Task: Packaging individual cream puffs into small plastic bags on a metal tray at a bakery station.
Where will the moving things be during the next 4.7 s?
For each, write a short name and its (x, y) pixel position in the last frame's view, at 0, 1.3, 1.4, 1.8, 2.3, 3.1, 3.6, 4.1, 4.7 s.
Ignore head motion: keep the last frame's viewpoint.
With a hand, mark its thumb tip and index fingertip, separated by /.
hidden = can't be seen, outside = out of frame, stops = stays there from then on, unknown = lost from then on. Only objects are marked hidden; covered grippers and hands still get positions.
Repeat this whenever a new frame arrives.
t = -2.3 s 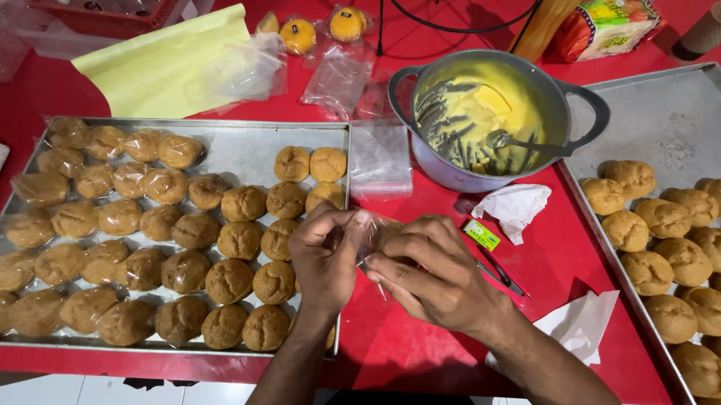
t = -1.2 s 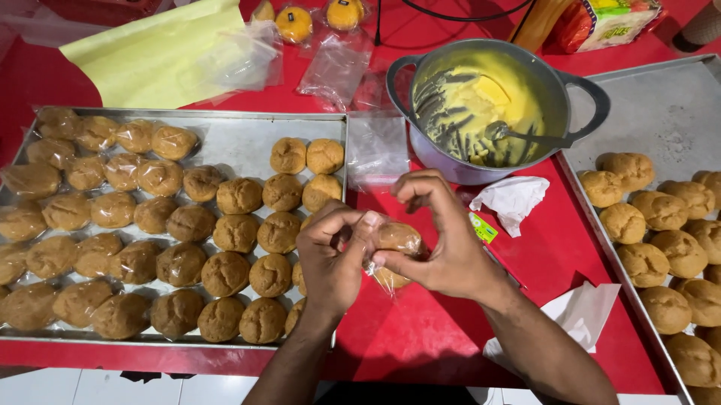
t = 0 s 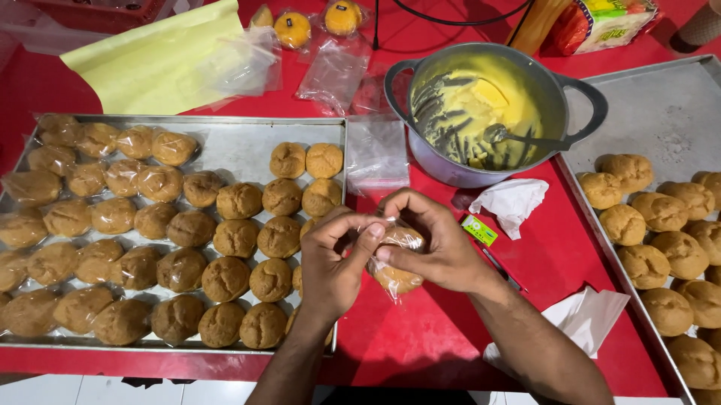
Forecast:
left hand: (382, 225)/(387, 219) (386, 231)/(392, 232) (388, 232)/(392, 231) (383, 225)/(383, 216) (379, 228)/(380, 219) (379, 238)/(393, 243) (379, 248)/(399, 242) (387, 241)/(383, 222) (375, 230)/(373, 219)
right hand: (380, 253)/(385, 228) (390, 234)/(388, 231) (392, 232)/(390, 231) (396, 222)/(392, 219) (401, 212)/(396, 213) (405, 215)/(395, 214) (406, 210)/(395, 214) (409, 206)/(400, 216) (395, 216)/(389, 206)

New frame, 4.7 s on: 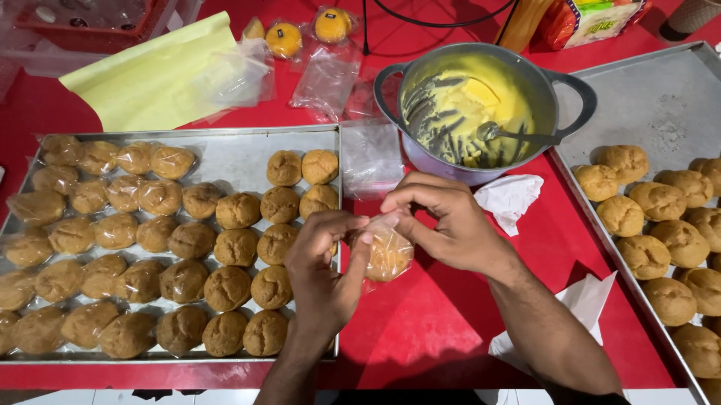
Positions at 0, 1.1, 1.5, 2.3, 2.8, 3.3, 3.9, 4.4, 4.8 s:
cream puff in clear plastic bag: (386, 251) (384, 227) (380, 228) (377, 230) (382, 247) (376, 252) (369, 241) (383, 236) (387, 236)
left hand: (368, 232)/(365, 221) (373, 224)/(357, 225) (360, 218)/(357, 222) (353, 222)/(347, 219) (349, 231)/(391, 227) (346, 219)/(395, 230) (338, 219)/(377, 211) (338, 236)/(360, 209) (364, 216)/(362, 207)
right hand: (386, 217)/(380, 208) (389, 208)/(383, 205) (389, 207)/(384, 206) (390, 202)/(386, 200) (381, 221)/(377, 222) (371, 239)/(365, 201) (385, 225)/(404, 202) (401, 206)/(415, 193) (399, 202)/(407, 194)

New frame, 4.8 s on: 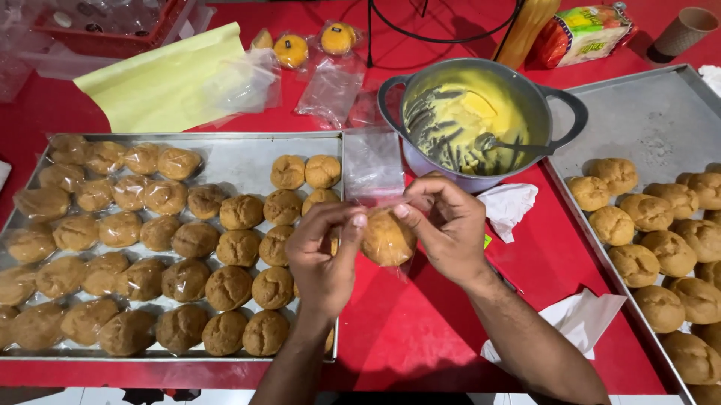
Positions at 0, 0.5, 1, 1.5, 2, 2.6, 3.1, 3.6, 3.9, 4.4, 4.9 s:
cream puff in clear plastic bag: (388, 237) (385, 253) (377, 252) (371, 249) (388, 271) (396, 269) (393, 269) (390, 270) (383, 259) (379, 259) (371, 255)
left hand: (366, 217)/(364, 209) (357, 210)/(359, 217) (355, 212)/(357, 224) (358, 215)/(360, 227) (374, 227)/(377, 241) (386, 252)/(371, 209) (377, 249)/(368, 210) (378, 244)/(372, 216) (376, 241)/(366, 220) (372, 237)/(371, 232) (362, 238)/(362, 226)
right hand: (399, 205)/(407, 198) (390, 216)/(402, 216) (368, 263)/(365, 269) (366, 268)/(353, 260) (365, 257)/(380, 219) (376, 244)/(401, 239) (376, 247)/(403, 238) (379, 244)/(391, 233) (376, 240)/(386, 212) (380, 234)/(377, 239) (382, 227)/(377, 239)

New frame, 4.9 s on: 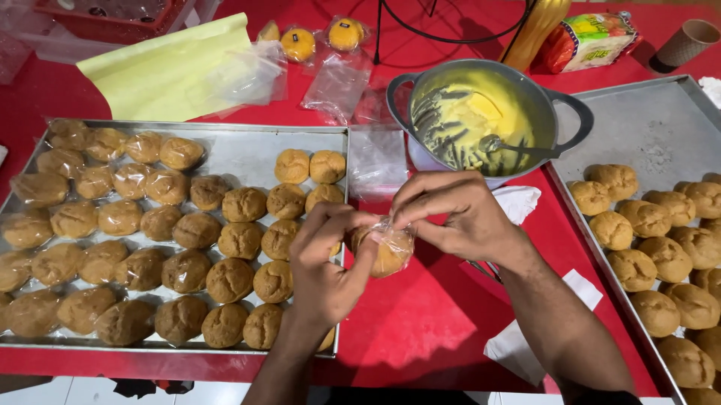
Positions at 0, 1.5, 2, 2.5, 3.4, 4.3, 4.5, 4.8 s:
cream puff in clear plastic bag: (384, 249) (381, 233) (369, 212) (363, 209) (354, 224) (364, 237) stops
left hand: (375, 231)/(376, 219) (385, 229)/(364, 229) (373, 219)/(338, 245) (356, 225)/(366, 224) (323, 223)/(337, 203) (329, 228)/(344, 221) (324, 228)/(338, 220) (325, 225)/(337, 218)
right hand: (395, 221)/(391, 232) (394, 220)/(401, 221) (394, 222)/(397, 246) (386, 262)/(386, 268) (386, 231)/(381, 225) (398, 233)/(394, 210) (426, 217)/(421, 204) (464, 260)/(477, 235)

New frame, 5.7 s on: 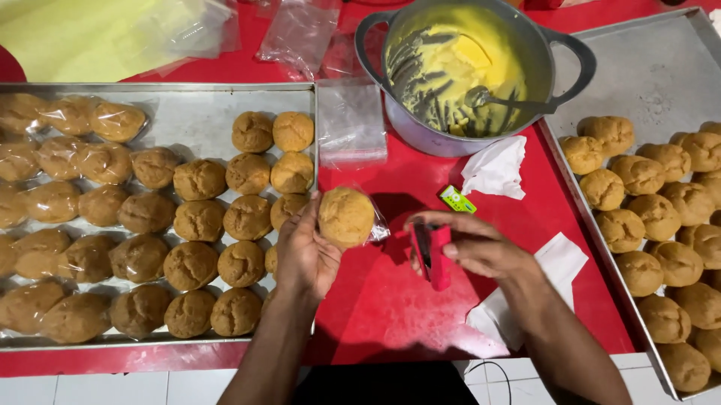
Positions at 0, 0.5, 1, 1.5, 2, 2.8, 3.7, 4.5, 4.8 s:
small red stapler: (431, 252) (405, 251) (401, 243) (416, 241) (405, 252) stops
left hand: (316, 196)/(331, 194) (328, 194)/(338, 204) (329, 195)/(340, 208) (315, 190)/(327, 200) (317, 195)/(335, 199) (307, 215)/(308, 187) (308, 230)/(314, 220) (302, 227)/(304, 228) (354, 256)/(324, 193)
right hand: (440, 258)/(411, 223) (399, 251)/(373, 244) (392, 246)/(384, 246) (409, 257)/(406, 223) (380, 230)/(381, 193) (355, 208)/(356, 212) (366, 206)/(369, 211) (363, 212)/(367, 218) (347, 223)/(357, 226)

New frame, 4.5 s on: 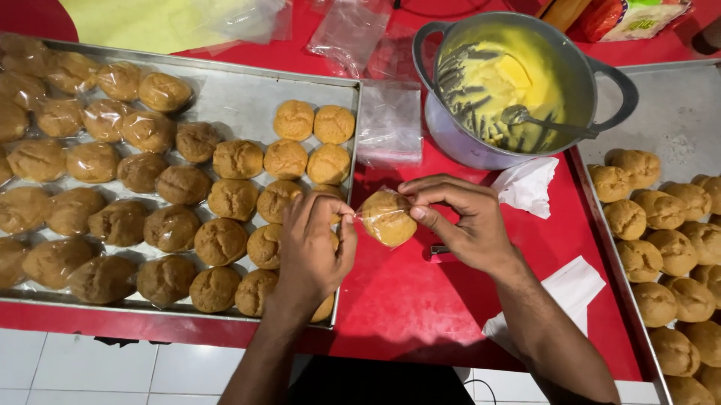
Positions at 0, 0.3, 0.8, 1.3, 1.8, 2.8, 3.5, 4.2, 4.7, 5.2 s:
cream puff in clear plastic bag: (388, 217) (394, 216) (379, 214) (388, 238) (389, 240) (393, 234) (406, 233) (399, 222) (401, 217) (322, 192)
left hand: (347, 216)/(349, 216) (402, 248)/(379, 183) (356, 208)/(361, 191) (361, 214)/(381, 198) (358, 205)/(377, 205) (377, 211)/(387, 210) (406, 224)/(412, 213) (357, 199)/(371, 186) (373, 203)/(382, 208) (302, 200)/(302, 192)
right hand: (412, 207)/(414, 214) (397, 216)/(405, 219) (402, 242)/(417, 196) (409, 229)/(406, 230) (411, 231)/(413, 233) (415, 246)/(413, 205) (431, 225)/(435, 214) (437, 217)/(446, 211) (448, 210)/(445, 203) (365, 197)/(348, 165)

